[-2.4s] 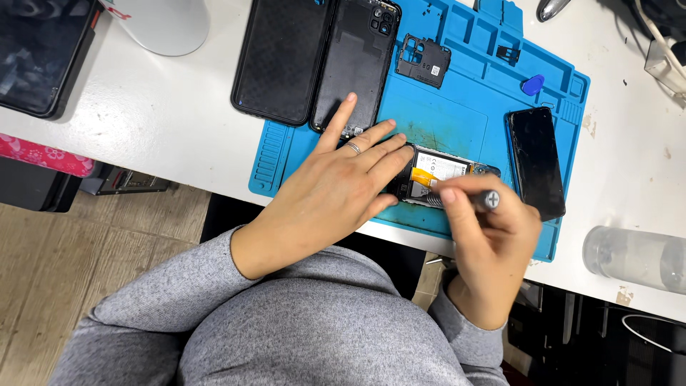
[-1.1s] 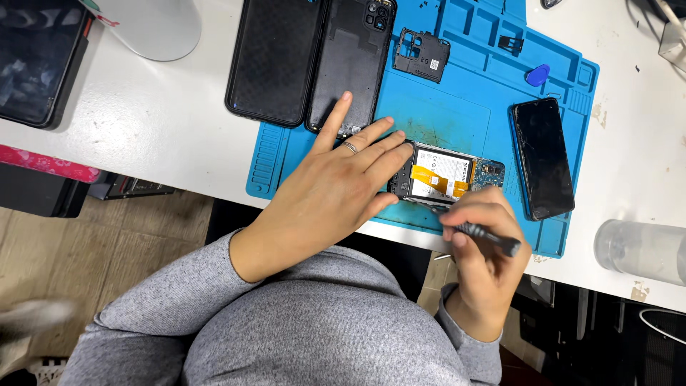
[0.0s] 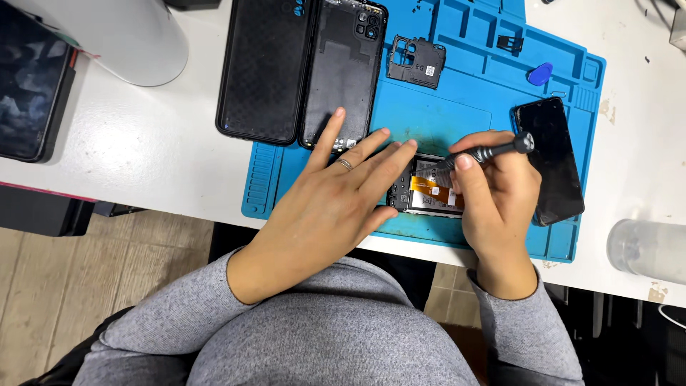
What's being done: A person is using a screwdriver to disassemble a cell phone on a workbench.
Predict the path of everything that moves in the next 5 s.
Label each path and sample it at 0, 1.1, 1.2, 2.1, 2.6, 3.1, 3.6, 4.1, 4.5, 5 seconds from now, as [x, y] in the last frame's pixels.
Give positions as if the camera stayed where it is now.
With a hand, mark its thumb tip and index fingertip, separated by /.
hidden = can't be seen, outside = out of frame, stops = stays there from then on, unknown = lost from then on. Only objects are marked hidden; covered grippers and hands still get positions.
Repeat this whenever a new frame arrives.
dark gray precision screwdriver: [478, 155] [464, 158] [466, 154] [450, 168] [467, 154] [468, 156] [468, 158] [469, 161] [473, 161] [471, 152]
right hand: [464, 153]/[454, 151] [441, 164]/[442, 158] [447, 165]/[442, 170] [438, 163]/[422, 157] [461, 152]/[458, 151] [468, 147]/[463, 149] [469, 152]/[462, 152] [462, 157]/[453, 154] [458, 148]/[453, 157] [450, 154]/[461, 148]

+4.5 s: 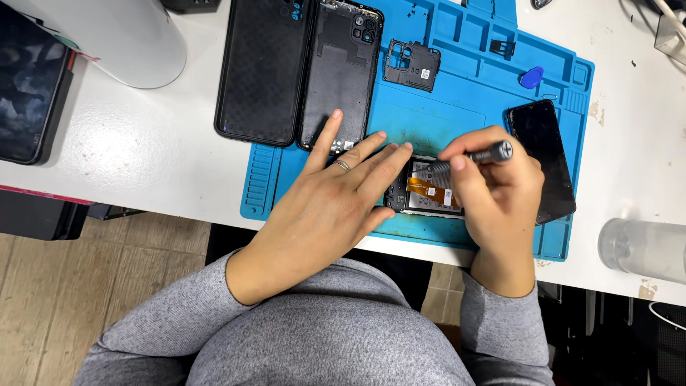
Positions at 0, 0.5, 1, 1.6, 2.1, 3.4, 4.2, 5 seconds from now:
dark gray precision screwdriver: [467, 161] [465, 152] [466, 155] [468, 155] [470, 153] [468, 127] [465, 127] [457, 140]
right hand: [452, 149]/[448, 158] [445, 154]/[456, 148] [448, 154]/[451, 149] [457, 157]/[446, 149] [456, 150]/[462, 144] [460, 125]/[461, 122] [456, 128]/[459, 123] [442, 130]/[458, 134]

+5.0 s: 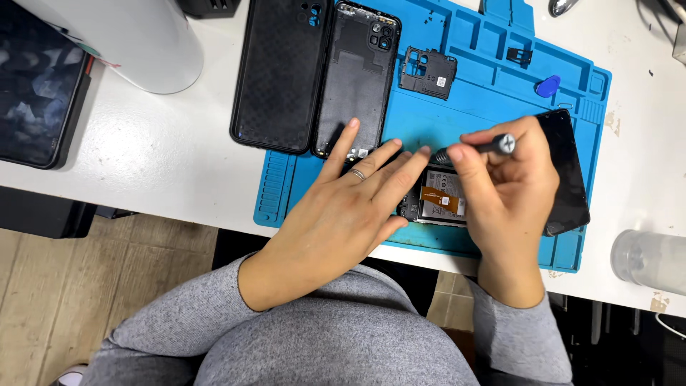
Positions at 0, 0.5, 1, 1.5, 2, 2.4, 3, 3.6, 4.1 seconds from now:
dark gray precision screwdriver: [472, 151] [479, 148] [476, 133] [478, 134] [477, 139] [479, 150] [479, 150] [478, 156] [473, 143]
right hand: [456, 141]/[472, 146] [463, 129]/[466, 141] [453, 139]/[471, 130] [466, 132]/[488, 124] [466, 136]/[480, 127] [462, 135]/[470, 141] [466, 133]/[477, 137] [463, 137]/[451, 145] [467, 148]/[457, 140]

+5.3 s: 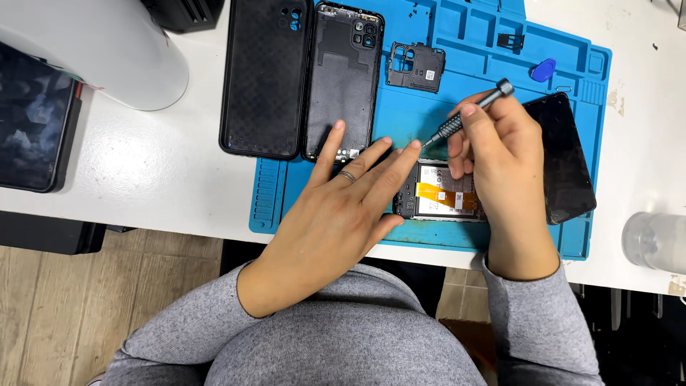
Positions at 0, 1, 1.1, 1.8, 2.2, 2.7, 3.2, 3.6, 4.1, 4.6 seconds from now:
dark gray precision screwdriver: [465, 116] [469, 115] [479, 118] [538, 197] [548, 202] [543, 207] [590, 217] [519, 195] [469, 169] [472, 166]
left hand: [402, 219]/[418, 149] [403, 219]/[420, 151] [401, 221]/[420, 153] [401, 165]/[404, 174] [415, 61]/[416, 72] outside [425, 185]/[427, 179] [406, 220]/[397, 184] stops
right hand: [468, 106]/[455, 115] [475, 103]/[462, 112] [482, 107]/[470, 113] [556, 192]/[536, 188] [566, 199]/[546, 196] [562, 204]/[543, 199] [612, 219]/[586, 208] [527, 191]/[515, 184] [473, 166]/[463, 163] [471, 165]/[464, 161]

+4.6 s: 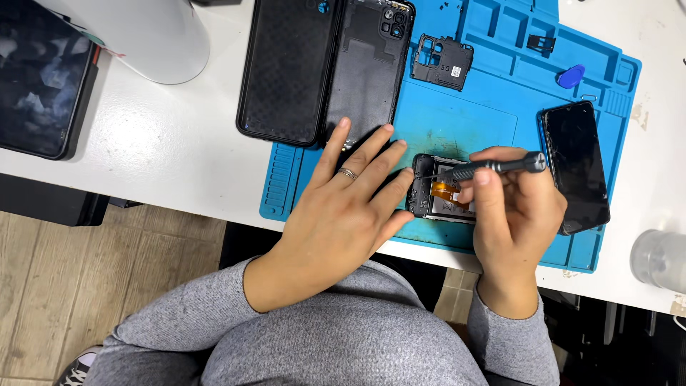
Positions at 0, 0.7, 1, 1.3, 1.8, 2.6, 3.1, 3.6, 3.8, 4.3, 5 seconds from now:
dark gray precision screwdriver: [487, 168] [480, 176] [478, 176] [470, 185] [477, 185] [470, 176] [472, 176] [475, 181] [467, 180] [475, 175] [475, 185]
right hand: [486, 166]/[479, 162] [473, 160]/[465, 158] [470, 171]/[477, 170] [459, 177]/[447, 183] [471, 182]/[473, 184] [464, 164]/[469, 167] [466, 170]/[470, 170] [460, 170]/[473, 174] [448, 182]/[450, 170] [461, 171]/[477, 166] [452, 176]/[447, 188]

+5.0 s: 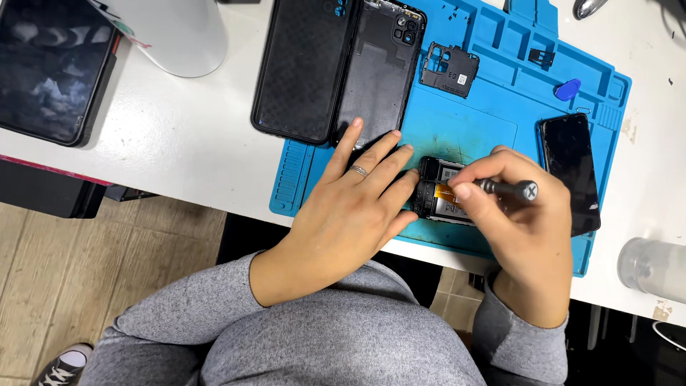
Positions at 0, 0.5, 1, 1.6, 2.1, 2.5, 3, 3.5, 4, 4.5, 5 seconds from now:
dark gray precision screwdriver: [483, 186] [484, 178] [487, 177] [491, 171] [545, 129] outside outside [529, 173] [487, 189] stops
right hand: [461, 176]/[456, 187] [465, 171]/[472, 171] [473, 171]/[471, 173] [487, 163]/[495, 163] [540, 118]/[555, 113] outside outside [535, 166]/[543, 160] [488, 186]/[492, 182] stops

